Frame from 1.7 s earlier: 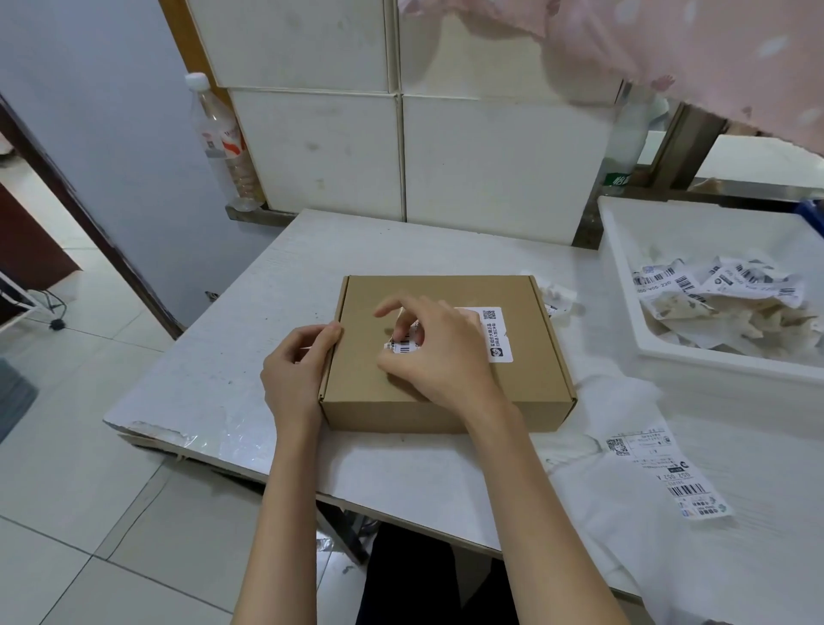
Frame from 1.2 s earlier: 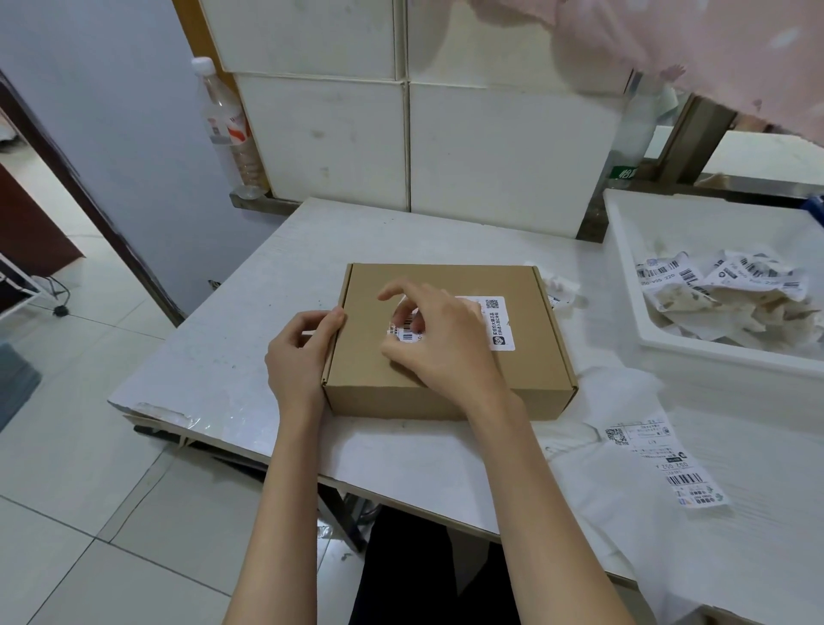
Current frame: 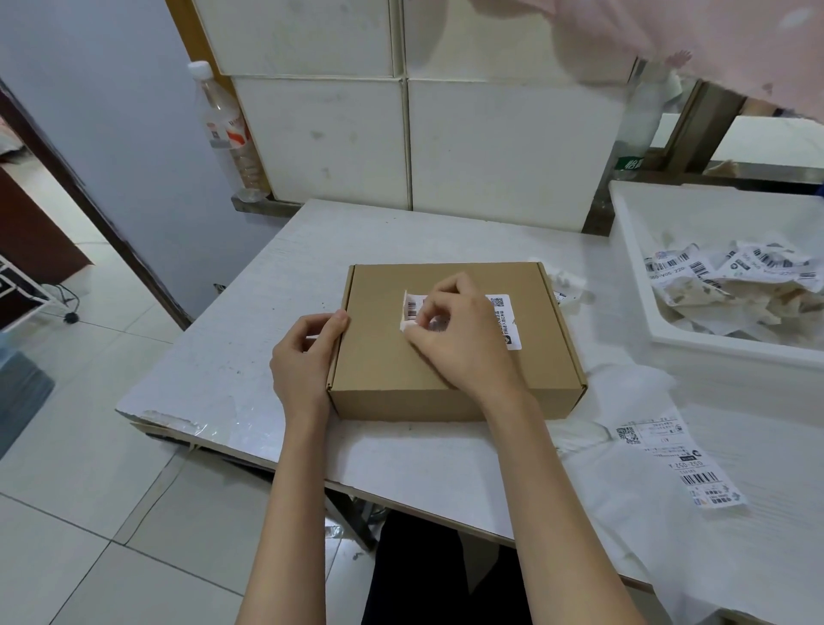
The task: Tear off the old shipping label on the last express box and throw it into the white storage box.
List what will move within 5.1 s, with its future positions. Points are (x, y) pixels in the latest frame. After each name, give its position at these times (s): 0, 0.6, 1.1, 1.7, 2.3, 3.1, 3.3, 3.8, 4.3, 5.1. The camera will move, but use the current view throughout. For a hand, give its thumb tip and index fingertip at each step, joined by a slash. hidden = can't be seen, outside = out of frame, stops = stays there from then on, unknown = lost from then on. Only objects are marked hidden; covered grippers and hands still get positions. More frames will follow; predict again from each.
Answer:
right hand: (408, 328)/(416, 334) (420, 311)/(424, 321) (411, 305)/(420, 319) (398, 290)/(427, 296) (440, 296)/(442, 313) (438, 296)/(438, 305) (439, 299)/(442, 307) (450, 305)/(456, 313) (427, 286)/(443, 330) (439, 327)/(444, 344)

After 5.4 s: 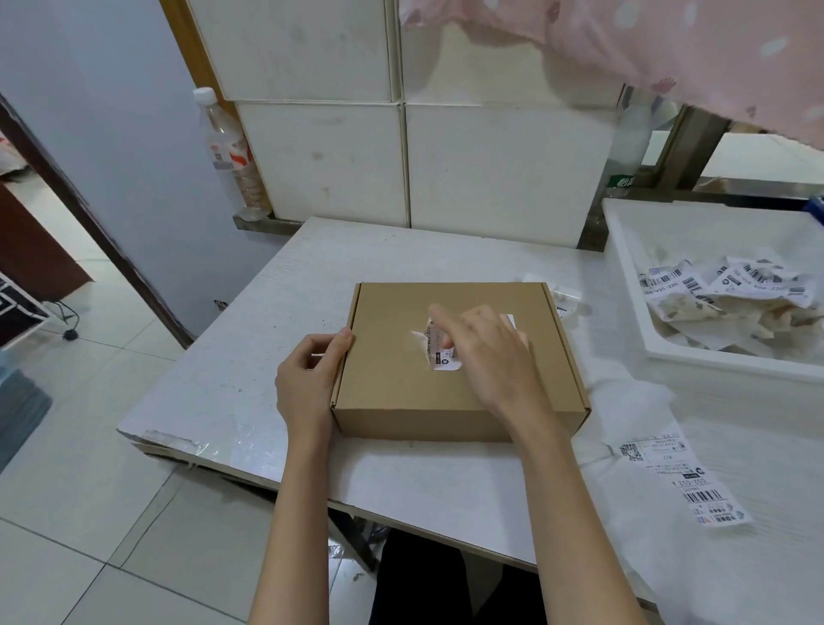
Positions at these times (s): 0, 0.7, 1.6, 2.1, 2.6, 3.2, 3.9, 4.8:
old white shipping label: (467, 341) (466, 338) (472, 332) (472, 337) (476, 341) (479, 329) (478, 329) (479, 338)
right hand: (427, 311)/(442, 354) (445, 337)/(448, 348) (450, 305)/(455, 325) (467, 312)/(467, 292) (466, 293)/(469, 295) (467, 322)/(482, 310) (466, 359)/(476, 363) (494, 345)/(494, 342)

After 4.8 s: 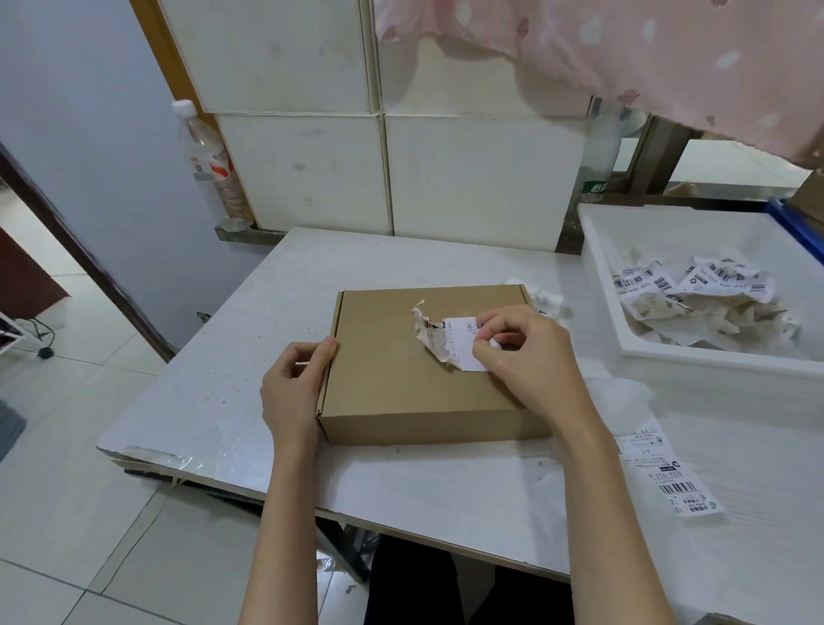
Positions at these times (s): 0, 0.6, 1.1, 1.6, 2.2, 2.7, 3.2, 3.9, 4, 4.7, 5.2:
right hand: (476, 348)/(476, 345) (476, 337)/(463, 351) (483, 352)/(479, 360) (485, 356)/(484, 361) (493, 351)/(488, 349) (498, 311)/(489, 315) (501, 321)/(493, 312) (502, 318)/(496, 314) (507, 312)/(499, 313) (489, 323)/(496, 300) (487, 323)/(482, 329)

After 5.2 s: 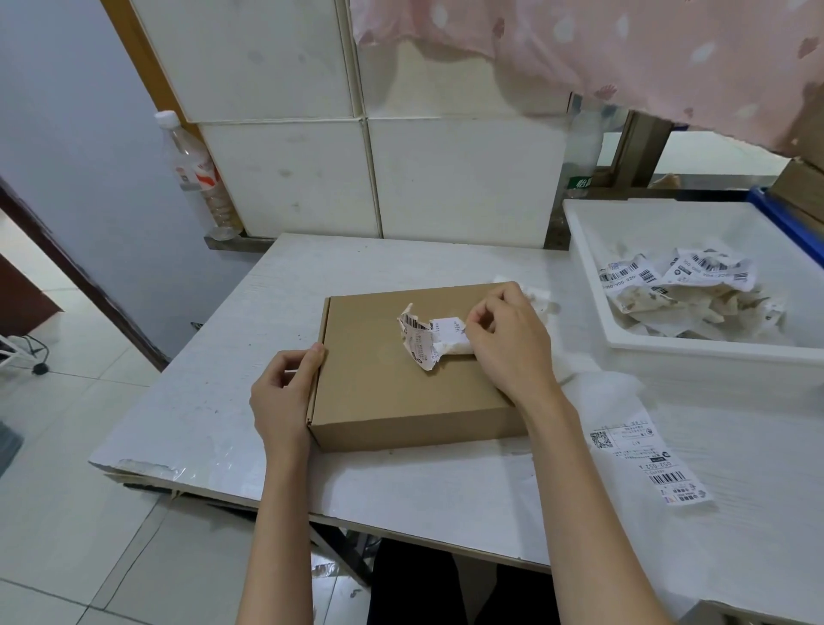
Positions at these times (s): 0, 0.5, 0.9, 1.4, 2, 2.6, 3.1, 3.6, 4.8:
old white shipping label: (439, 338) (442, 337) (438, 338) (443, 338) (439, 339) (442, 340) (437, 338) (441, 339) (784, 228)
left hand: (317, 345)/(323, 357) (317, 344)/(323, 357) (318, 344)/(323, 357) (318, 345)/(324, 357) (318, 344)/(325, 359) (318, 344)/(324, 358) (319, 344)/(324, 360) (318, 343)/(324, 358) (635, 294)/(599, 295)
right hand: (475, 322)/(471, 328) (476, 319)/(484, 317) (466, 323)/(469, 330) (487, 322)/(486, 314) (472, 330)/(480, 347) (455, 323)/(472, 330) (459, 325)/(467, 331) (468, 335)/(468, 310) (813, 232)/outside

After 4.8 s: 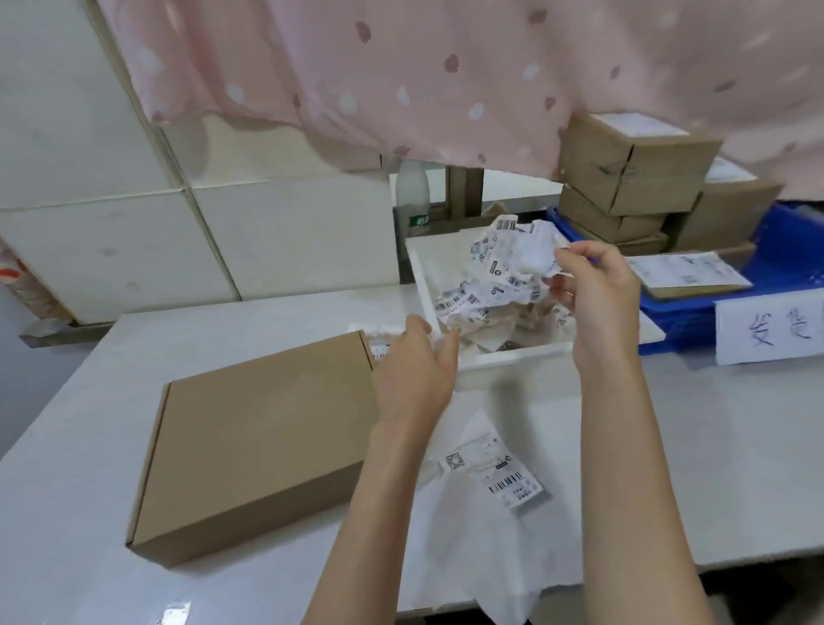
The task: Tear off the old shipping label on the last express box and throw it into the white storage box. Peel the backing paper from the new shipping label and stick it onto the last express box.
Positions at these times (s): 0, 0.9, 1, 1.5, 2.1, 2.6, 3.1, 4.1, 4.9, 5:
old white shipping label: (538, 251) (558, 278) (559, 281) (572, 279) (548, 290) stops
new shipping label with backing paper: (382, 344) (382, 344) (382, 344) (382, 344) (382, 344) (361, 345) (363, 345) (346, 350) (366, 401) (366, 402)
left hand: (452, 322)/(430, 327) (449, 334)/(423, 337) (449, 333)/(423, 339) (423, 352)/(426, 369) (375, 370)/(375, 375) (352, 368)/(341, 358) (353, 339)/(359, 338) (299, 346)/(314, 343) (332, 355)/(340, 349) (322, 361)/(330, 356)
right hand: (555, 252)/(563, 247) (535, 298)/(576, 255) (540, 298)/(574, 254) (546, 313)/(590, 272) (451, 344)/(452, 352) (382, 352)/(380, 338) (360, 347)/(354, 345) (358, 351)/(369, 323) (378, 378)/(351, 356) (366, 375)/(344, 361)

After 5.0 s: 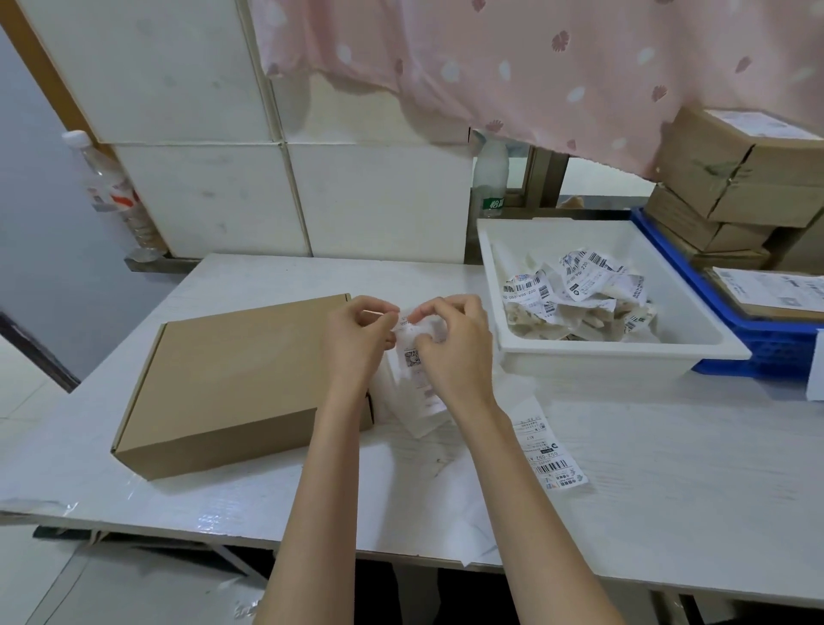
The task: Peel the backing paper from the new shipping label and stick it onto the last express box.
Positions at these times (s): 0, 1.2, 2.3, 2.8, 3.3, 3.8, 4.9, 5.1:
new shipping label with backing paper: (422, 365) (418, 310) (410, 312) (413, 311) (422, 302) (418, 327) (443, 301) (447, 301)
left hand: (387, 319)/(396, 315) (396, 313)/(394, 306) (403, 313)/(409, 318) (407, 319)/(412, 324) (391, 300)/(393, 309) (404, 315)/(407, 327) (406, 303)/(400, 314) (397, 316)/(403, 322)
right hand: (426, 340)/(408, 322) (409, 308)/(398, 314) (414, 313)/(411, 321) (418, 316)/(412, 326) (443, 305)/(436, 313) (428, 314)/(418, 325) (414, 307)/(408, 313) (416, 312)/(411, 317)

